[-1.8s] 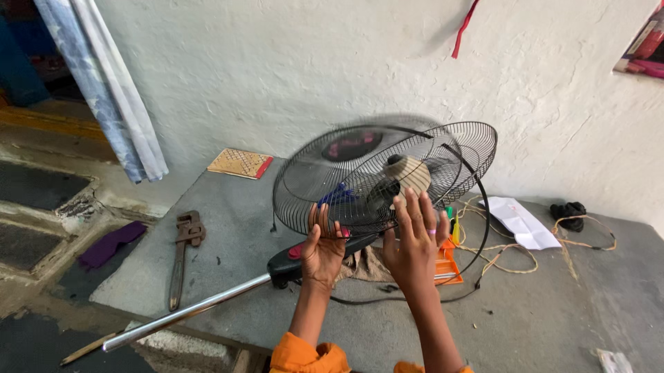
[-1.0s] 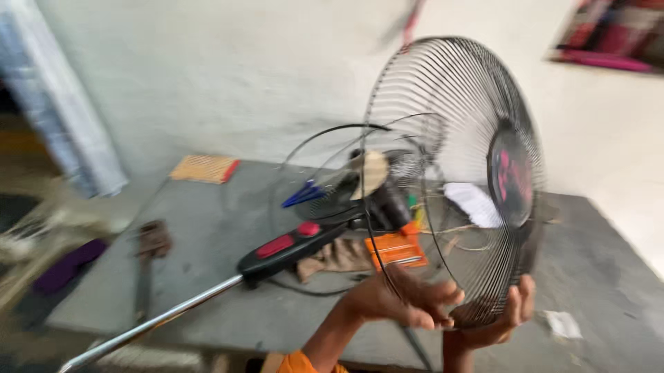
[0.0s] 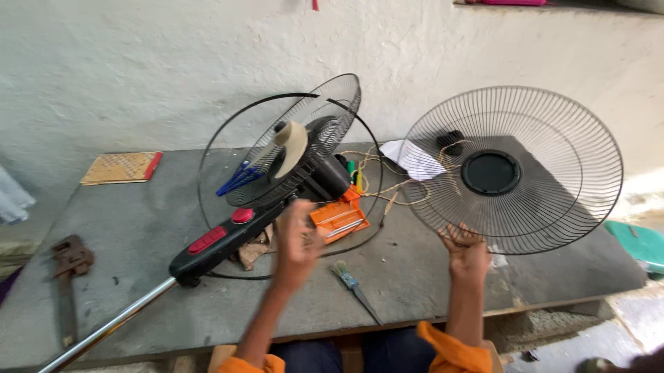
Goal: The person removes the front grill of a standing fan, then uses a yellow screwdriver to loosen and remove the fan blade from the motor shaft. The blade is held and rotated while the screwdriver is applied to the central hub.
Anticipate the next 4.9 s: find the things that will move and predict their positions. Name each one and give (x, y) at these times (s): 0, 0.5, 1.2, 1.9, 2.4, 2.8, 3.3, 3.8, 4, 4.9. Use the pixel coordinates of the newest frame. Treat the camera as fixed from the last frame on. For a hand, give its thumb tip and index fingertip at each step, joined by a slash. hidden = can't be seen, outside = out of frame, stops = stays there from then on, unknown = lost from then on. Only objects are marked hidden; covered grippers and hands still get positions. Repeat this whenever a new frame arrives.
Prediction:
front fan grill: (500, 171) (472, 192) (475, 202) stops
black grill rim ring: (290, 186) (290, 186) (289, 187) (295, 149) (333, 87) (420, 101) (359, 148) (378, 185) (382, 179) (400, 182)
left hand: (327, 232)/(307, 202) (210, 217)/(194, 212) (197, 199)/(189, 205) (210, 163)/(210, 160) (247, 170)/(255, 163) (359, 226)/(366, 208) (384, 227)/(382, 235) (369, 191)/(370, 198) (373, 194)/(371, 202) (379, 200)/(365, 223)
right hand: (468, 241)/(472, 235) (449, 237)/(445, 230) (401, 228)/(400, 228) (369, 187)/(371, 183) (379, 170)/(384, 158) (410, 177)/(418, 172) (386, 222)/(384, 222) (414, 229)/(414, 236) (420, 228)/(423, 236) (432, 239)/(445, 237)

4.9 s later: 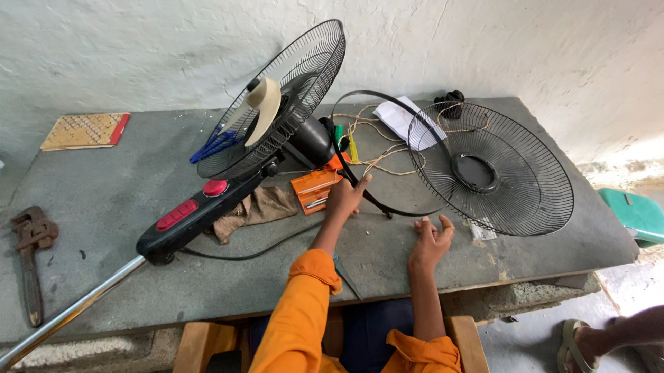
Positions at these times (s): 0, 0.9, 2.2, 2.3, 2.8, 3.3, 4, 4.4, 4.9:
black grill rim ring: (394, 153) (389, 157) (384, 167) stops
standing fan with rear grill: (251, 172) (251, 172) (251, 172) (251, 172) (251, 173) (260, 172) (266, 172) (269, 171) (261, 168)
white three-wing fan blade: (265, 98) (265, 98) (265, 98) (265, 98) (265, 98) (264, 102) (290, 109) (308, 116) (302, 113)
black blade cap nut: (253, 85) (253, 85) (253, 85) (253, 85) (253, 85) (252, 90) (287, 101) (309, 111) (304, 111)
left hand: (370, 174)/(354, 199) (285, 207)/(291, 202) (224, 190)/(244, 178) (210, 191)/(241, 175) (224, 188)/(245, 185) (223, 220)/(194, 208) (229, 226)/(183, 206) (231, 224)/(184, 195) (230, 222)/(188, 203)
right hand: (426, 217)/(440, 214) (380, 222)/(381, 218) (332, 152)/(361, 134) (311, 124)/(352, 113) (276, 120)/(329, 90) (277, 128)/(333, 98) (343, 180)/(391, 152) (356, 199)/(399, 174) (356, 191)/(390, 169)

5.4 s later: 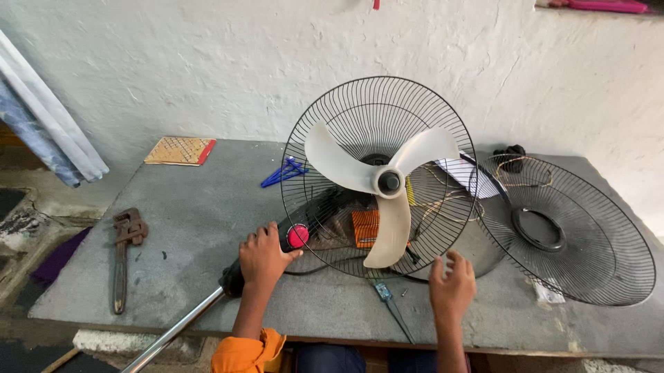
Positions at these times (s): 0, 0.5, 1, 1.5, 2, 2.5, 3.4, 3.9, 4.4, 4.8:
white three-wing fan blade: (387, 182) (382, 180) (380, 180) (378, 179) (378, 177) stops
left hand: (300, 253)/(269, 226) (302, 246)/(274, 225) (328, 213)/(329, 209) (358, 184)/(364, 173) (353, 191)/(366, 174) (352, 194)/(365, 175) (350, 190)/(362, 175) (347, 181)/(360, 173) (348, 178)/(363, 173) (349, 172)/(367, 169)
right hand: (438, 257)/(450, 252) (381, 180)/(396, 179) (377, 179)/(388, 177) (377, 180)/(389, 178) (377, 180)/(388, 179) (378, 182)/(387, 176) (374, 176)/(396, 188) (375, 172)/(391, 184) (375, 172)/(394, 182) (374, 182)/(394, 179)

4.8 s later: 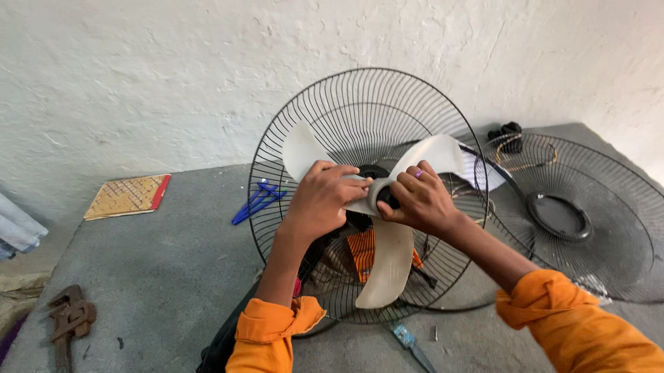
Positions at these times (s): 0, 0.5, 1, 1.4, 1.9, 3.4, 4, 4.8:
standing fan with rear grill: (324, 240) (323, 247) (322, 248) (313, 245) (312, 247) (322, 245) (330, 235) (328, 247)
left hand: (344, 199)/(366, 192) (349, 202)/(365, 196) (355, 230)/(365, 209) (359, 238)/(362, 215) (367, 245)/(363, 216) (386, 278)/(374, 274) (322, 138)/(312, 136) (329, 161)/(329, 172)
right hand: (377, 206)/(402, 198) (386, 217)/(407, 191) (383, 213)/(407, 199) (375, 200)/(403, 208) (372, 195)/(399, 209) (380, 204)/(403, 209) (381, 200)/(404, 184) (378, 200)/(400, 198)

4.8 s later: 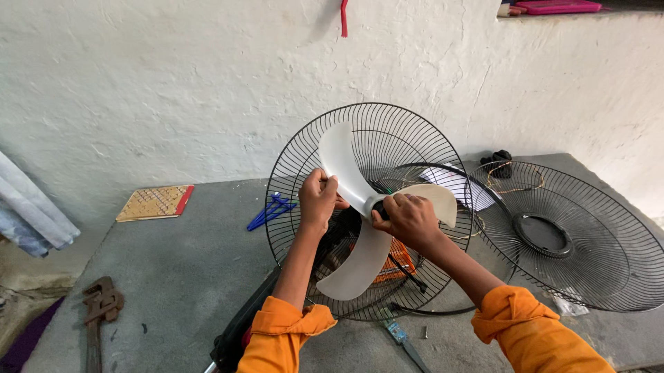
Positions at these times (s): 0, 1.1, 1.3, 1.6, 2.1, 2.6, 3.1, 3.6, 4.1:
standing fan with rear grill: (330, 249) (324, 245) (324, 241) (325, 233) (311, 239) (316, 240) (317, 240) (318, 236) (318, 235)
white three-wing fan blade: (376, 207) (371, 207) (374, 204) (374, 200) (365, 198) (371, 201) (368, 198) stops
black blade cap nut: (382, 209) (374, 206) (377, 204) (378, 203) (371, 200) (378, 202) (374, 199) stops
left hand: (334, 176)/(333, 185) (402, 259)/(408, 264) (403, 276)/(398, 281) (345, 244)/(330, 233) (357, 269)/(341, 249) (360, 274)/(345, 269) (365, 273)/(348, 267) (364, 268)/(348, 260) (362, 269)/(347, 261)
right hand: (374, 211)/(393, 209) (382, 188)/(384, 207) (390, 199)/(395, 209) (387, 215)/(374, 195) (385, 213)/(368, 196) (373, 207)/(386, 202) (376, 193)/(384, 203) (374, 214)/(381, 196) (371, 193)/(385, 201)

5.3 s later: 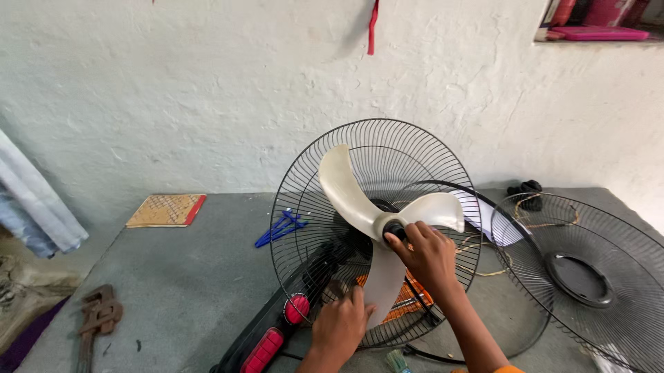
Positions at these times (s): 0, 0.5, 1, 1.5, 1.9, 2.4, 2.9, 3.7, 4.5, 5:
standing fan with rear grill: (326, 263) (334, 264) (339, 257) (332, 263) stops
black blade cap nut: (394, 231) (398, 237) (401, 232) (391, 234) (393, 233) (396, 235) (398, 235) (426, 229) (439, 244) (433, 248)
left hand: (374, 307)/(358, 302) (376, 315)/(360, 304) (384, 240)/(367, 233) (378, 212)/(377, 224) (381, 221)/(383, 226) (383, 224)/(382, 225) stops
right hand: (388, 239)/(409, 238) (387, 245)/(405, 233) (395, 239)/(408, 223) (390, 252)/(407, 242) (389, 247)/(396, 224) (398, 254)/(403, 225) (407, 248)/(415, 225) (423, 238)/(420, 222) (427, 232)/(447, 234) (425, 236)/(434, 235)

